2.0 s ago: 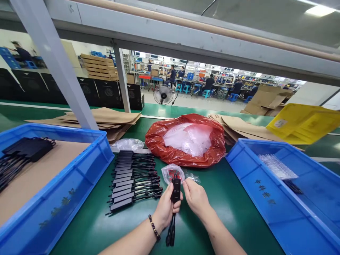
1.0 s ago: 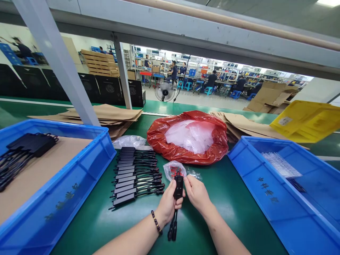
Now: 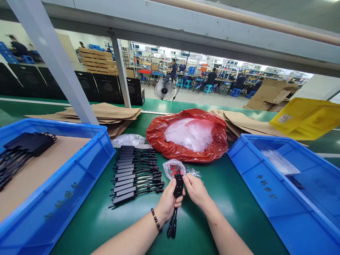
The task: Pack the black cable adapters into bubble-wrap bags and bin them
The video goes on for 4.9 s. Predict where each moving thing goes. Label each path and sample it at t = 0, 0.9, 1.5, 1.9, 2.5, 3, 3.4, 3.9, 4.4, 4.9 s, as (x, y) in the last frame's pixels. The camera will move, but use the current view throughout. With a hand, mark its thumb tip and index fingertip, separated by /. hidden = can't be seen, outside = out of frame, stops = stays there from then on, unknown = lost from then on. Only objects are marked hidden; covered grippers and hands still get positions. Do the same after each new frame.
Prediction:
black cable adapter: (178, 186) (184, 183) (182, 180) (184, 181) (197, 194) (190, 187) (201, 177) (191, 190) (191, 191) (186, 185)
bubble-wrap bag: hidden hidden (204, 141) (200, 175) (207, 170) (195, 174) (206, 172) (194, 192) (195, 197) (188, 185)
green tweezers: (186, 178) (235, 188) (230, 182) stops
left hand: (176, 177)/(182, 182) (189, 194)/(187, 184) (186, 191)/(186, 183) (186, 191)/(188, 184) (193, 201)/(194, 193) (189, 190)/(187, 178) (193, 199)/(191, 188) (192, 196)/(193, 189) (196, 204)/(194, 199) (191, 194)/(190, 185)
right hand: (184, 176)/(186, 186) (215, 166)/(218, 167) (207, 145)/(204, 143) (203, 169)/(198, 164) (203, 169)/(200, 172) (192, 186)/(194, 193) (202, 175)/(204, 183) (191, 192)/(196, 199) (193, 177)/(193, 189) (187, 182)/(191, 189)

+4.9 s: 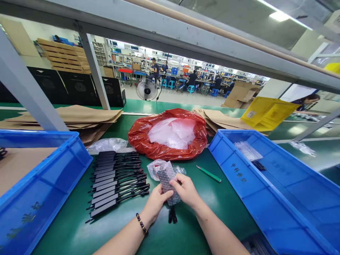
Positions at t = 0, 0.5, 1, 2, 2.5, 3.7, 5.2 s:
black cable adapter: (166, 183) (223, 166) (222, 167) (221, 168) stops
black cable adapter: (104, 209) (104, 209) (104, 209) (104, 209) (104, 209) (104, 209) (162, 183)
bubble-wrap bag: (168, 183) (221, 164) (221, 164) (222, 166) (223, 168) stops
left hand: (175, 191)/(174, 183) (176, 192)/(174, 191) (177, 193)/(175, 192) (178, 194)/(175, 192) (178, 194)/(175, 193) (181, 239)/(179, 244) (158, 176)/(166, 177)
right hand: (171, 180)/(175, 187) (225, 167)/(224, 168) (227, 163)/(226, 161) (232, 173)/(232, 168) (232, 174)/(232, 173) (150, 190)/(151, 193) (174, 187)/(178, 188)

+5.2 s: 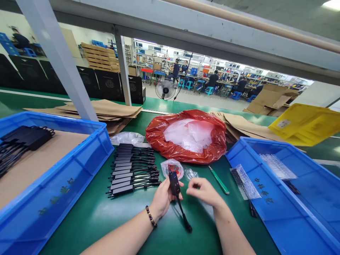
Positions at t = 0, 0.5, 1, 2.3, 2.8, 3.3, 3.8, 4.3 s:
green tweezers: (219, 180) (213, 178) (191, 181) (186, 180) (186, 180) (197, 178) (207, 168) (209, 158)
left hand: (172, 176)/(179, 178) (174, 177)/(182, 187) (174, 177)/(181, 188) (175, 178)/(181, 183) (176, 178)/(181, 184) (174, 177)/(178, 184) (184, 192)/(183, 186) (183, 193)/(182, 187)
right hand: (187, 189)/(191, 191) (209, 174)/(210, 174) (189, 178)/(185, 183) (185, 177)/(187, 188) (184, 178)/(188, 188) (193, 173)/(197, 183) (205, 164)/(203, 162) (191, 152)/(191, 148)

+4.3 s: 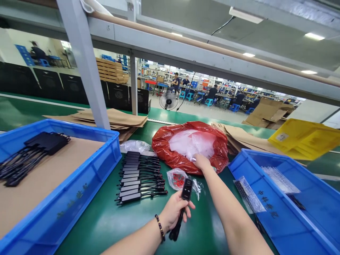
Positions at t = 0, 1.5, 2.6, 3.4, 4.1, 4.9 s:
black cable adapter: (186, 190) (192, 192) (194, 193) (196, 198) (193, 193) (247, 194)
bubble-wrap bag: (193, 153) (210, 178) (200, 185) (198, 205) (197, 195) (245, 188)
green tweezers: (212, 169) (211, 202) (210, 205) (211, 205) (207, 205) (278, 210)
left hand: (191, 202)/(189, 196) (192, 205)/(194, 200) (194, 199)/(192, 198) (199, 212)/(199, 209) (196, 204)/(196, 199) (200, 213)/(197, 210)
right hand: (195, 162)/(195, 158) (205, 180)/(206, 186) (199, 190)/(204, 200) (200, 187)/(203, 200) (197, 195)/(199, 204) (248, 190)/(246, 190)

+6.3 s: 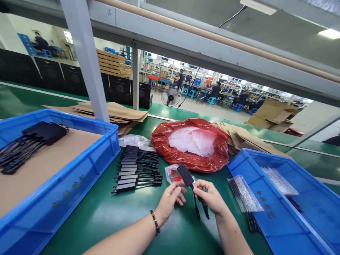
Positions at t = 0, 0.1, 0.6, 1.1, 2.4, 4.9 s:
black cable adapter: (185, 175) (182, 180) (181, 188) (185, 193) (184, 192) (185, 194)
green tweezers: (205, 200) (203, 206) (193, 210) (215, 209) (195, 193) hidden
left hand: (183, 187)/(186, 187) (183, 185)/(184, 186) (178, 181)/(185, 188) (182, 184)/(187, 194) (181, 184)/(185, 191) (186, 208)/(191, 203)
right hand: (193, 187)/(195, 193) (190, 195)/(192, 198) (185, 206)/(188, 207) (192, 187)/(191, 195) (186, 190)/(191, 192) unknown

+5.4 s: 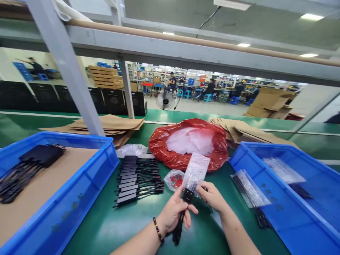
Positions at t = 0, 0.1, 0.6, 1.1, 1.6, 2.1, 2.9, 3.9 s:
black cable adapter: (188, 195) (187, 193) (198, 179) (190, 191) (192, 199) (192, 189) (249, 190) (244, 190)
bubble-wrap bag: (195, 173) (197, 174) (202, 174) (194, 193) (195, 206) (196, 191) (245, 185) (248, 192)
green tweezers: (209, 203) (210, 202) (212, 198) (206, 203) (206, 191) (237, 197) (285, 206) (168, 184)
left hand: (190, 202)/(188, 185) (190, 200)/(187, 186) (193, 202)/(192, 196) (192, 202)/(194, 194) (198, 214)/(198, 208) (194, 205)/(193, 197) (198, 213)/(195, 209) (203, 236)/(199, 250)
right hand: (196, 186)/(199, 195) (194, 189)/(199, 198) (199, 183)/(204, 193) (194, 202)/(197, 207) (195, 185)/(200, 197) (197, 191)/(199, 200) (244, 181)/(247, 182) (147, 197)/(146, 197)

